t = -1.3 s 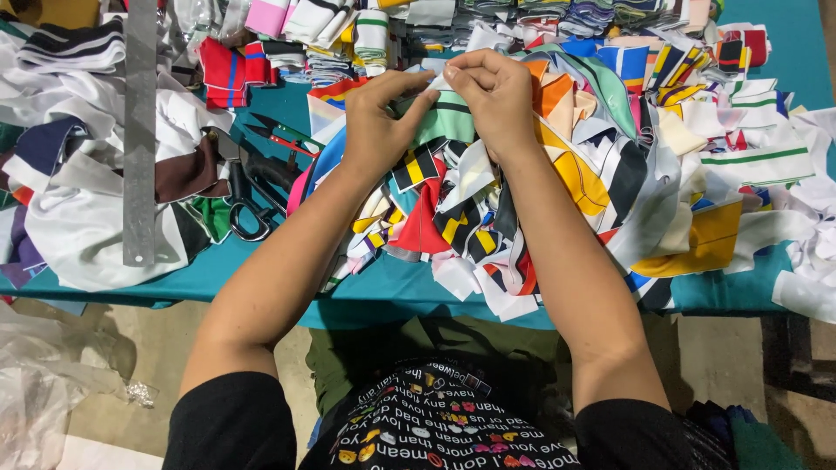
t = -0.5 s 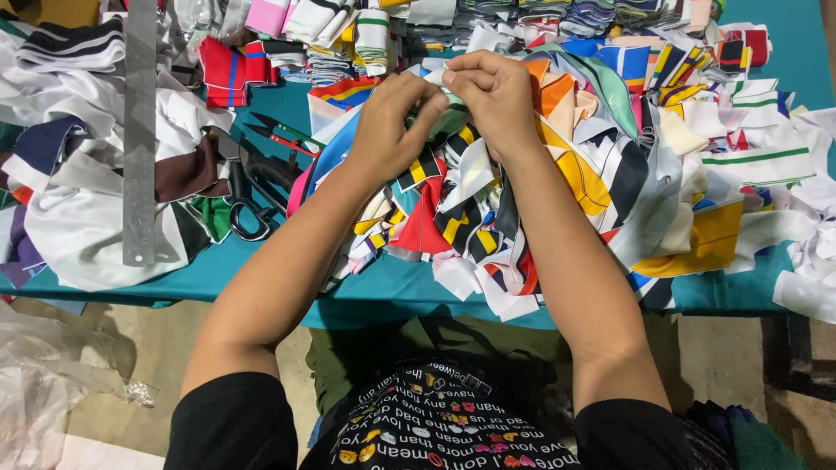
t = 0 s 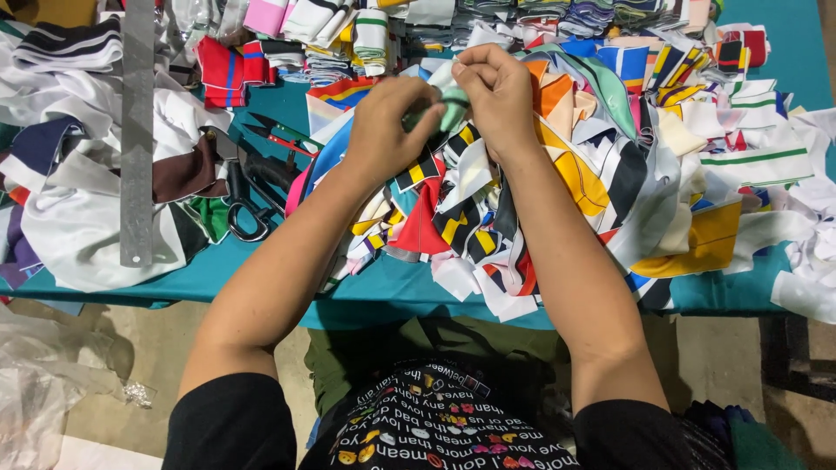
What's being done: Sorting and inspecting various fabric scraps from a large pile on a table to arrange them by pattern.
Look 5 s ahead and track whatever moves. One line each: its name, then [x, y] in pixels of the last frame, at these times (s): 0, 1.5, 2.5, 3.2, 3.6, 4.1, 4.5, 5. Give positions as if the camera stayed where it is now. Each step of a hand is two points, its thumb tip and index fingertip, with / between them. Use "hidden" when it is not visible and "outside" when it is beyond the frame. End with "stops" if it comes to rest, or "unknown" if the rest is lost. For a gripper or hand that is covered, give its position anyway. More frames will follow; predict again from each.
mint green fabric strip with black stripe: [448, 104] [429, 109] [437, 101] [526, 142] [540, 159] [526, 158] [529, 160] [526, 152]
left hand: [443, 108]/[433, 108] [438, 100]/[442, 80] [441, 105]/[434, 93] [416, 171]/[410, 175] [461, 169]/[456, 170] [435, 172]/[436, 153] [448, 169]/[444, 155] [447, 144]/[449, 140]
right hand: [453, 68]/[454, 63] [444, 81]/[442, 68] [458, 62]/[456, 60] [658, 89]/[654, 88] [642, 128]/[645, 127] [645, 137]/[639, 134] [633, 139]/[631, 136] [626, 139]/[636, 126]

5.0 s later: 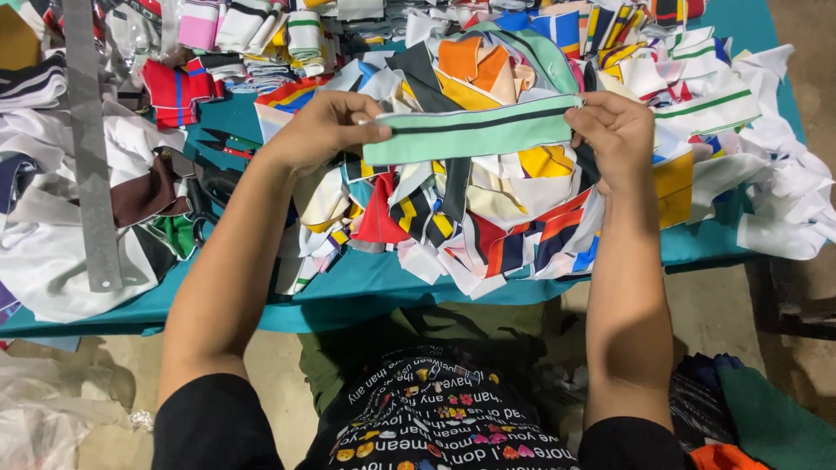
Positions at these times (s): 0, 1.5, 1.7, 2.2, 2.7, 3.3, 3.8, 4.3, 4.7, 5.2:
mint green fabric strip with black stripe: [470, 133] [480, 131] [480, 130] [452, 108] [452, 87] [401, 112] [354, 142] [373, 135] [367, 125] [361, 105]
left hand: [388, 136]/[391, 131] [393, 135]/[400, 121] [393, 136]/[395, 125] [357, 142]/[363, 130] [349, 131]/[350, 126] [352, 122]/[355, 123] [347, 107]/[362, 128] [357, 130]/[356, 138] [349, 129]/[349, 122] [338, 100]/[320, 82]
right hand: [566, 108]/[576, 94] [586, 103]/[585, 102] [582, 102]/[582, 103] [553, 51]/[546, 46] [557, 23]/[557, 14] [434, 47]/[433, 40] [344, 121]/[344, 119] [385, 99]/[357, 90] [382, 124]/[369, 113] [380, 109]/[368, 96]

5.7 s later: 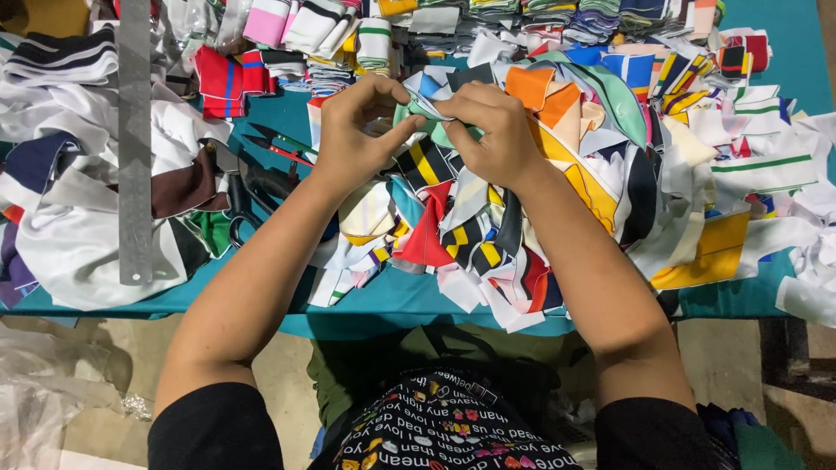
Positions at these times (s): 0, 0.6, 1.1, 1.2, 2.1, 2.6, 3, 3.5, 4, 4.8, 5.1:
mint green fabric strip with black stripe: [426, 115] [430, 118] [435, 124] [435, 122] [439, 114] [436, 110] [438, 128] [434, 109] [462, 110] [449, 123] [450, 119]
left hand: [425, 118]/[407, 103] [426, 122]/[419, 110] [403, 119]/[401, 115] [400, 118]/[396, 114] [398, 113]/[413, 100] [395, 115]/[424, 98] [423, 134]/[439, 119] [383, 104]/[386, 110] [427, 147]/[445, 134] stops
right hand: [445, 118]/[431, 110] [449, 119]/[434, 110] [462, 120]/[443, 110] [461, 118]/[444, 108] [488, 87]/[469, 82] [460, 125]/[440, 60] [441, 136]/[423, 102] [453, 107]/[448, 107] [485, 72]/[481, 73] [470, 77]/[466, 79] [477, 70]/[471, 69]

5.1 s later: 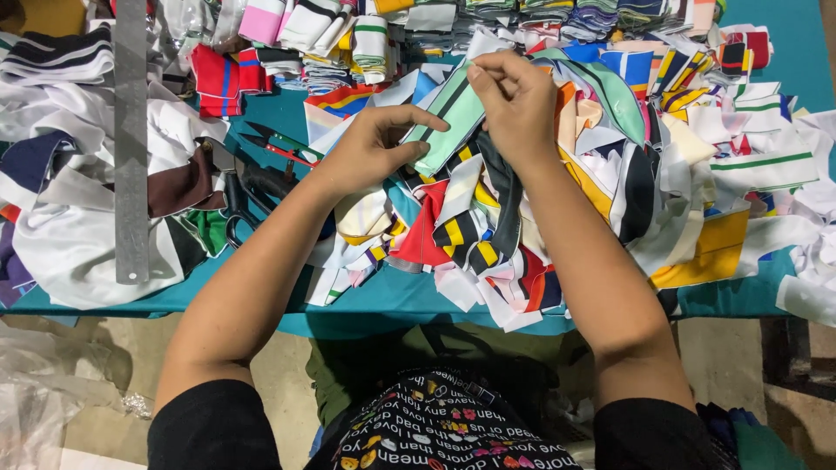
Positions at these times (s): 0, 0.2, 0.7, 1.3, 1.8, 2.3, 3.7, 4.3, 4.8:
mint green fabric strip with black stripe: [445, 117] [441, 131] [426, 142] stops
left hand: [428, 144]/[446, 132] [431, 148]/[449, 127] [413, 109]/[430, 123] [413, 141]/[425, 138] [419, 138]/[429, 128] [419, 134]/[426, 125] [411, 135]/[412, 128] [416, 136]/[422, 117] [416, 139]/[437, 116]
right hand: [472, 68]/[467, 67] [446, 98]/[447, 87] [416, 130]/[413, 122] [440, 138]/[429, 118] [446, 132]/[450, 128] [442, 134]/[449, 128] [436, 129]/[441, 121] [436, 129]/[425, 103] [439, 129]/[425, 110]

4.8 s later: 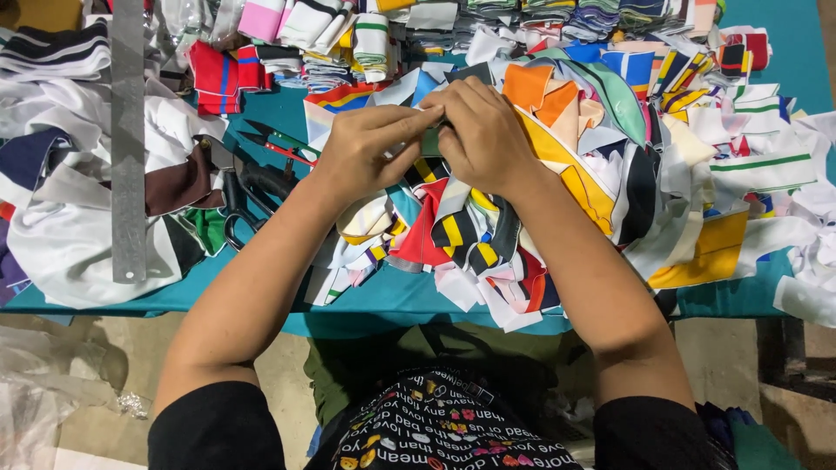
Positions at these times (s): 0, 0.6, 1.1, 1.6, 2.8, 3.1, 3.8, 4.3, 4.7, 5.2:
mint green fabric strip with black stripe: [430, 134] [432, 134] [433, 133] [429, 133] [433, 126] [433, 134] [426, 131] [426, 131] [433, 114] [430, 116]
left hand: [418, 137]/[440, 114] [427, 139]/[421, 134] [418, 141]/[417, 138] [443, 150]/[434, 116] [428, 132]/[434, 131] [426, 130]/[438, 136] [419, 125]/[426, 134] [421, 124]/[431, 130] [416, 103]/[427, 111] [420, 105]/[427, 118]
right hand: [441, 127]/[427, 107] [447, 124]/[437, 112] [449, 128]/[446, 120] [443, 135]/[445, 113] [441, 121]/[441, 106] [431, 133]/[436, 65] [457, 106]/[468, 127] [421, 127]/[424, 100] [437, 103]/[441, 97] [426, 116]/[430, 103]

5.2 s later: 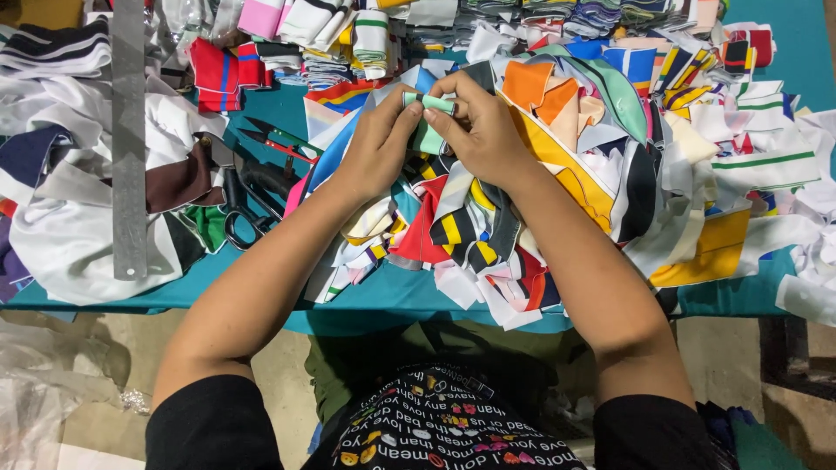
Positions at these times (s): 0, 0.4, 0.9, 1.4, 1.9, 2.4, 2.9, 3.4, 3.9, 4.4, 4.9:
mint green fabric strip with black stripe: [428, 115] [429, 114] [423, 111] [424, 113] [430, 113] [424, 109] [424, 117] [423, 120] [428, 126] [419, 119] [399, 140]
left hand: [418, 104]/[426, 116] [420, 112]/[428, 115] [412, 104]/[412, 94] [412, 114]/[413, 104] [394, 117]/[422, 110] [411, 113]/[399, 108] [429, 117]/[415, 124] [434, 126]/[406, 130] [423, 112]/[409, 135] [425, 128]/[411, 146] [402, 148]/[384, 155]
right hand: [425, 114]/[429, 102] [430, 110]/[430, 100] [432, 117]/[428, 100] [447, 108]/[429, 101] [450, 105]/[440, 107] [438, 115]/[433, 91] [423, 126]/[422, 110] [429, 127]/[424, 115] [427, 136]/[418, 123] [433, 129]/[424, 113] [419, 146]/[408, 134]

